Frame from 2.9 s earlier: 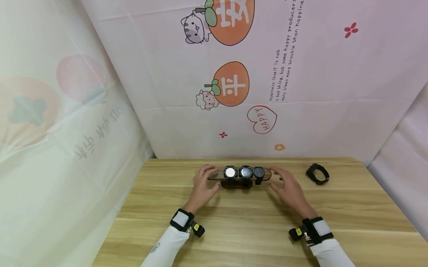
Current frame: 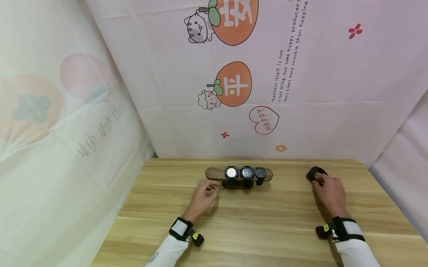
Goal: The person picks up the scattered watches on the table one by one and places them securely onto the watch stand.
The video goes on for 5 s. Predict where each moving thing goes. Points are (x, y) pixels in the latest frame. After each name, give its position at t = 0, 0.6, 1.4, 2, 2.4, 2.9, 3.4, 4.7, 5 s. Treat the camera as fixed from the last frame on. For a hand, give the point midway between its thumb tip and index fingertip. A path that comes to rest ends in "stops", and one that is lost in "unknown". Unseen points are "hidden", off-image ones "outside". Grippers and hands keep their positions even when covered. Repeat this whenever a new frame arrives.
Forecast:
black sports watch: (316, 174) (314, 176) (310, 176) (300, 178) (294, 181) (287, 184) (282, 187) (264, 194) (260, 196)
left hand: (223, 188) (223, 188) (225, 190) (226, 191) (228, 191) (230, 193) (233, 194) (246, 198) (248, 196)
right hand: (318, 179) (318, 181) (314, 180) (306, 183) (301, 186) (295, 189) (291, 192) (276, 198) (273, 199)

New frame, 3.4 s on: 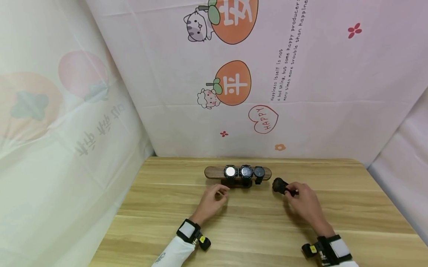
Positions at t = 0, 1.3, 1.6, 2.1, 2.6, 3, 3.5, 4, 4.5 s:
black sports watch: (281, 186) (263, 193) (259, 195) (251, 198) stops
left hand: (232, 193) (245, 196) (247, 195) stops
right hand: (290, 191) (275, 197) (272, 198) (266, 200) (262, 200) (260, 201) (260, 200) (261, 196) (259, 196)

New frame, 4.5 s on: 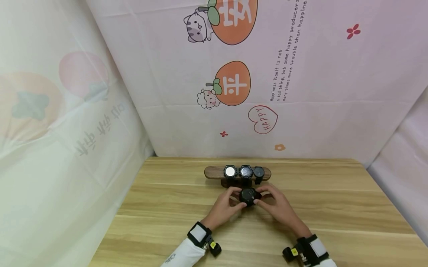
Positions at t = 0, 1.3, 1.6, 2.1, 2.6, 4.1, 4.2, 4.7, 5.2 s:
right hand: (259, 196) (254, 196) (254, 195) (254, 195) (254, 196) (253, 196) (256, 193) (272, 176) (270, 173)

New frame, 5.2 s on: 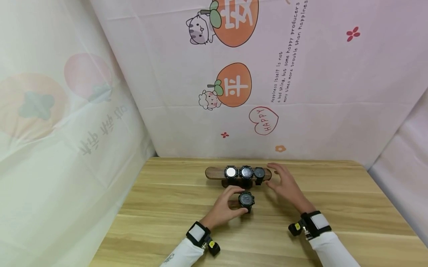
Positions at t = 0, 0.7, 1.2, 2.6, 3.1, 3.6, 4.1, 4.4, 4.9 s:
black sports watch: (246, 200) (242, 199) (235, 195) (216, 187) (213, 186) (209, 184) (207, 184) (205, 183) (203, 181)
left hand: (251, 200) (246, 198) (239, 194) (220, 186) (218, 185) (213, 184) (211, 183) (209, 183) (209, 181)

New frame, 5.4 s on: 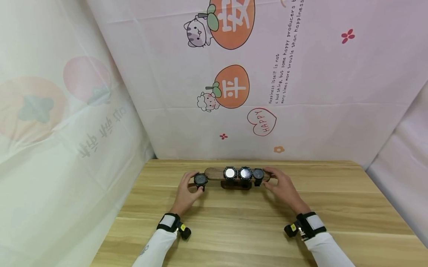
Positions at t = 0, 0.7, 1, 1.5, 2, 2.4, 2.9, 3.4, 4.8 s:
black sports watch: (201, 180) (201, 177) (202, 175) (204, 175) (206, 174) (207, 173) (208, 173) (210, 173) (216, 173)
left hand: (206, 179) (205, 176) (207, 175) (209, 173) (210, 173) (211, 173) (213, 172) (214, 172) (221, 173)

